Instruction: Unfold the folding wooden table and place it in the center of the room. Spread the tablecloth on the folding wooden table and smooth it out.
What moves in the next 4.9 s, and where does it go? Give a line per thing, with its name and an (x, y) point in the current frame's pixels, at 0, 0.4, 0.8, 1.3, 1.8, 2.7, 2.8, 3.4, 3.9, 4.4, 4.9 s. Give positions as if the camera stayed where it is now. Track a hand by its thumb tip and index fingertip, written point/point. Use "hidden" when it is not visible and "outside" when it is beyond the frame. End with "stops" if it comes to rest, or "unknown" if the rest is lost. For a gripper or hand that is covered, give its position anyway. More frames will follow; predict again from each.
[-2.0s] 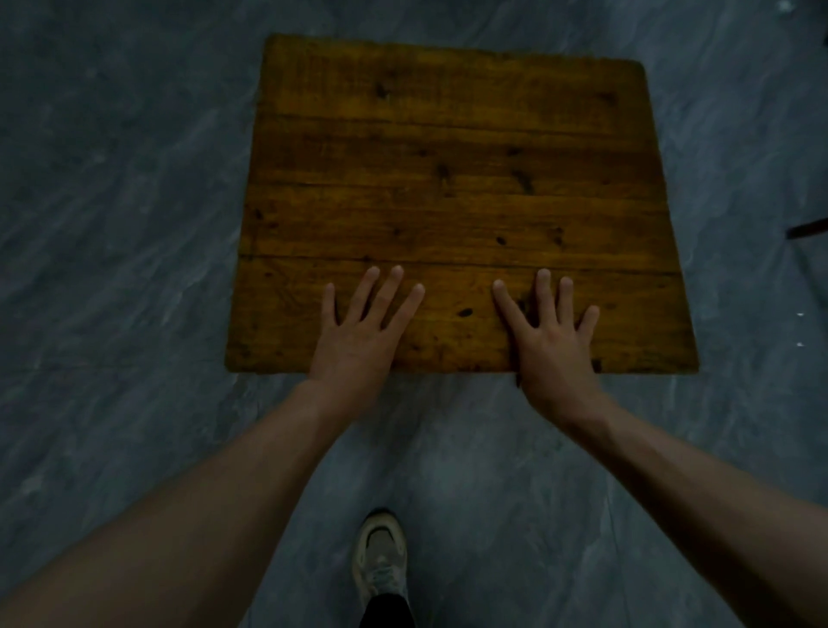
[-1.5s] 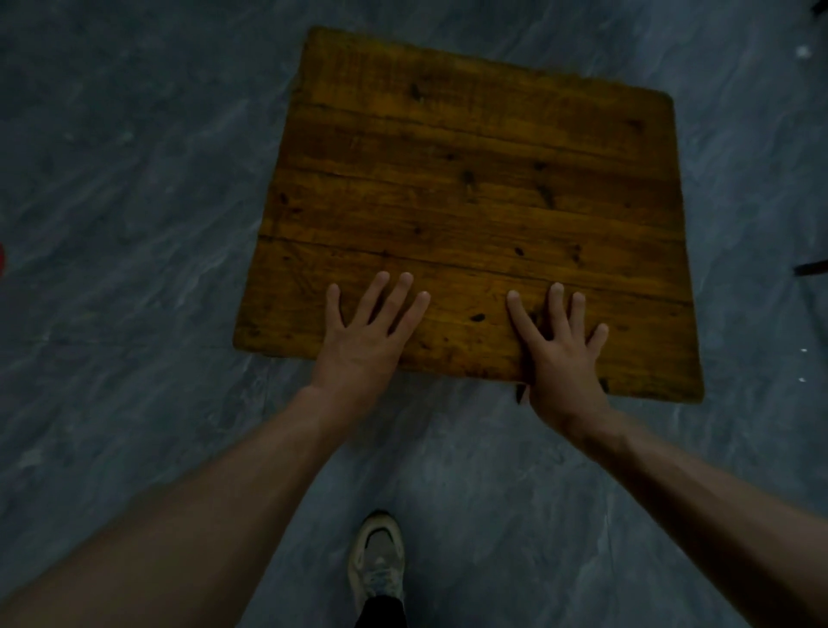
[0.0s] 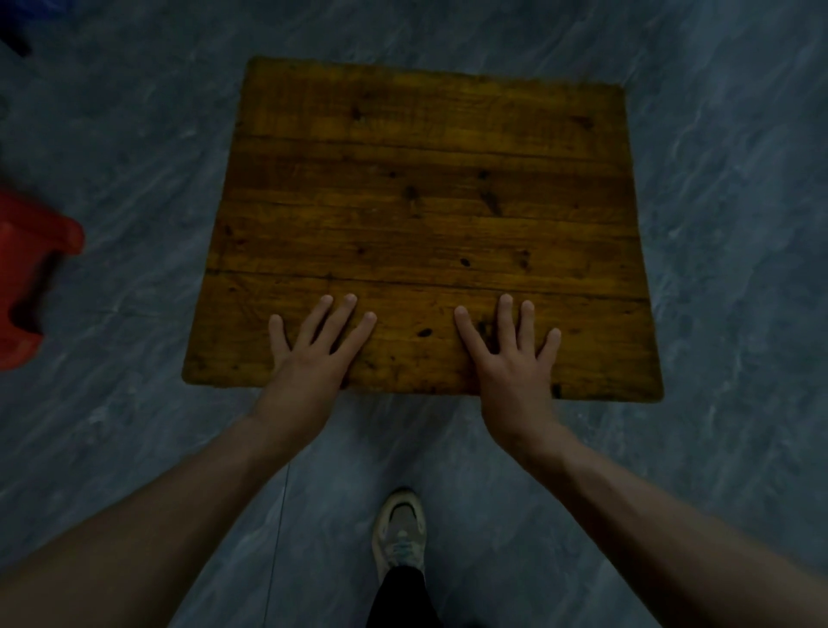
left hand: (307, 384)/(367, 312) (352, 400)/(365, 323) (317, 406)/(253, 268) unknown
right hand: (493, 384)/(464, 306) (470, 399)/(494, 313) (686, 452)/(790, 279) unknown

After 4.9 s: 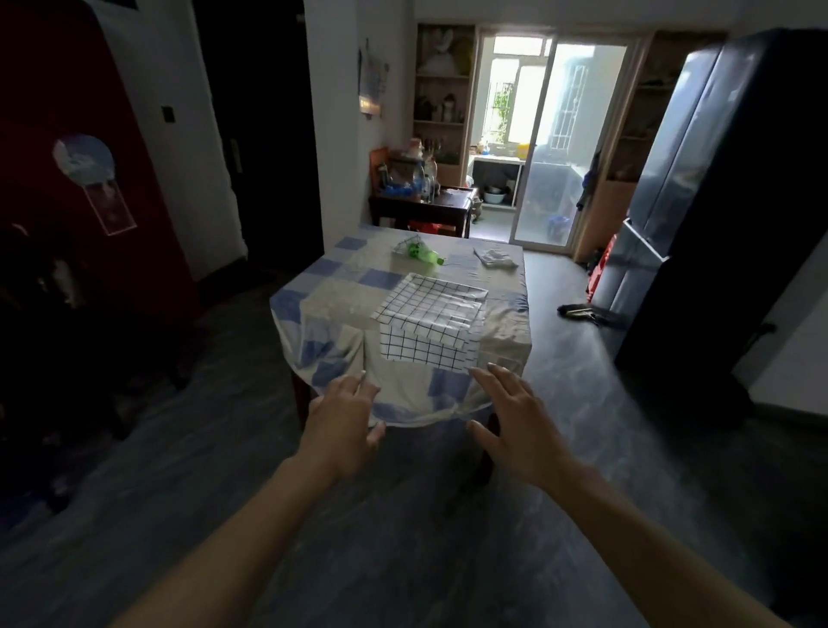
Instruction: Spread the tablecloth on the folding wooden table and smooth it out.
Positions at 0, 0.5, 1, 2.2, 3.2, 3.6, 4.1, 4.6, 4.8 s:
left hand: (386, 421)/(378, 380) (360, 351)/(356, 327) (379, 305)/(377, 288) (377, 327)/(392, 319) (398, 278)/(397, 278) (397, 247)/(396, 247) (397, 226)/(396, 226) (400, 239)/(398, 241) (378, 241)/(376, 241)
right hand: (467, 428)/(471, 370) (425, 345)/(430, 310) (414, 300)/(418, 275) (403, 329)/(414, 317) (417, 290)/(418, 292) (418, 256)/(418, 259) (421, 230)/(423, 234) (424, 238)/(424, 242) (403, 236)/(403, 239)

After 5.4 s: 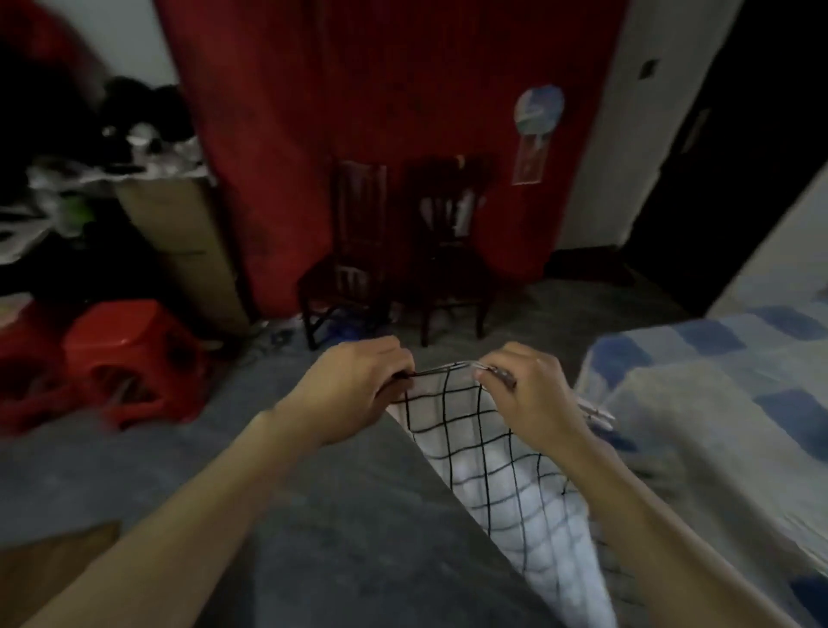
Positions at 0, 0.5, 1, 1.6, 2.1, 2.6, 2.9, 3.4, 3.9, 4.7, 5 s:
left hand: (416, 378)/(407, 379) (161, 374)/(161, 372) (118, 271)/(118, 273) (5, 232)/(5, 238) outside outside outside outside outside outside outside
right hand: (475, 370)/(477, 378) (241, 348)/(245, 353) (189, 263)/(191, 267) (50, 228)/(56, 230) outside outside outside outside outside outside outside

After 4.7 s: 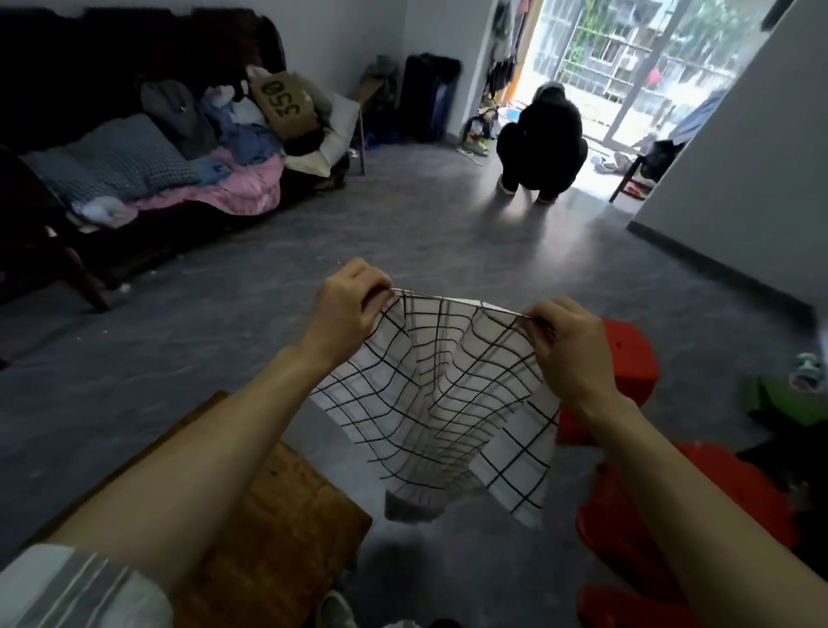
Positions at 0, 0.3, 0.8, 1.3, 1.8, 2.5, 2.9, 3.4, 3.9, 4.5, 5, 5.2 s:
left hand: (390, 288)/(388, 288) (328, 241)/(320, 243) (239, 180)/(216, 186) (169, 154)/(144, 161) (110, 214)/(102, 208) outside outside outside outside outside outside outside
right hand: (523, 319)/(528, 324) (455, 276)/(461, 280) (349, 215)/(359, 219) (290, 160)/(292, 163) (269, 168)/(266, 168) (51, 161)/(39, 158) (78, 196)/(63, 194) (161, 267)/(155, 262) (265, 320)/(268, 315) (319, 426)/(320, 422) (373, 504)/(366, 504) (395, 516)/(384, 520)

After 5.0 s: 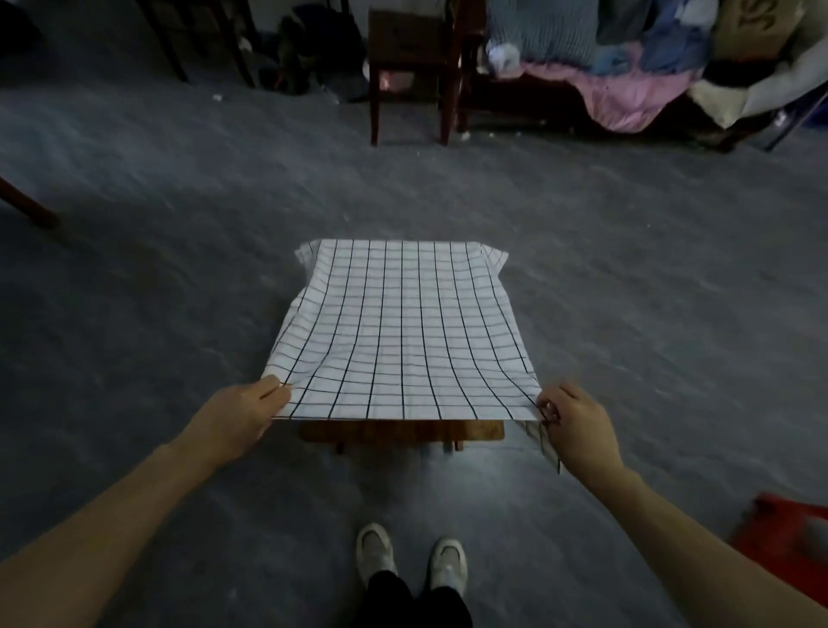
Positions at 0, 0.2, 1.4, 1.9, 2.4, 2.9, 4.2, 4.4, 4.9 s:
left hand: (255, 425)/(275, 407) (286, 440)/(303, 435) (297, 516)/(312, 498) (339, 435)/(335, 428) (351, 394)/(345, 374) (354, 413)/(353, 372) (298, 450)/(297, 431) (299, 453)/(298, 432) (330, 444)/(332, 429)
right hand: (547, 418)/(543, 410) (545, 450)/(535, 441) (491, 502)/(491, 493) (448, 435)/(451, 416) (413, 397)/(421, 366) (414, 416)/(415, 370) (364, 446)/(350, 411) (359, 450)/(351, 412) (382, 442)/(377, 405)

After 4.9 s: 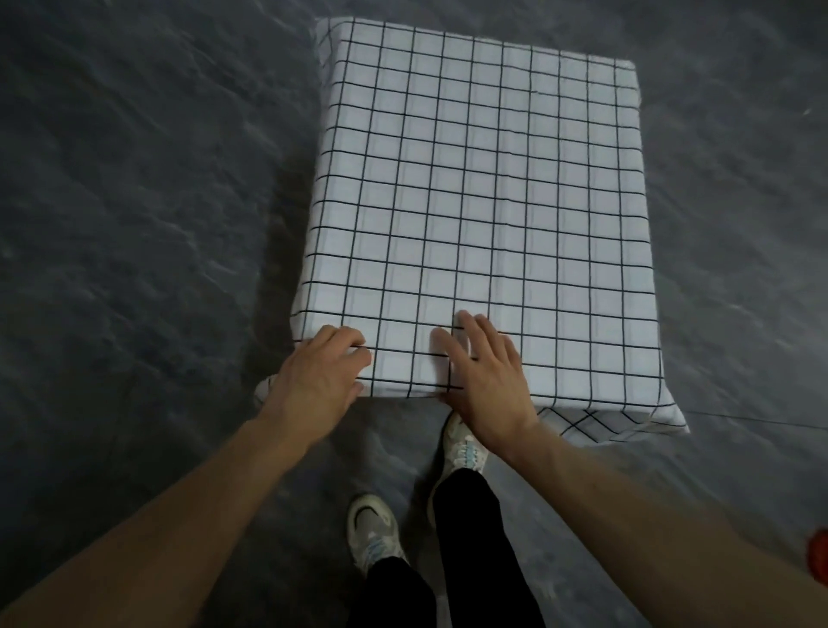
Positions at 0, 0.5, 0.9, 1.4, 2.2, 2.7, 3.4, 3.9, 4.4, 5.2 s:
left hand: (355, 393)/(359, 367) (404, 413)/(418, 374) (511, 411)/(521, 381) (602, 397)/(610, 369) (520, 382)/(521, 335) (408, 398)/(414, 346) (312, 422)/(365, 346) (318, 389)/(324, 327) (298, 389)/(296, 332) (307, 398)/(281, 356)
right hand: (443, 394)/(441, 331) (534, 401)/(532, 338) (627, 412)/(624, 344) (686, 408)/(668, 381) (616, 402)/(619, 354) (481, 406)/(493, 349) (481, 397)/(486, 336) (397, 380)/(402, 305) (388, 401)/(396, 315) (385, 397)/(396, 315)

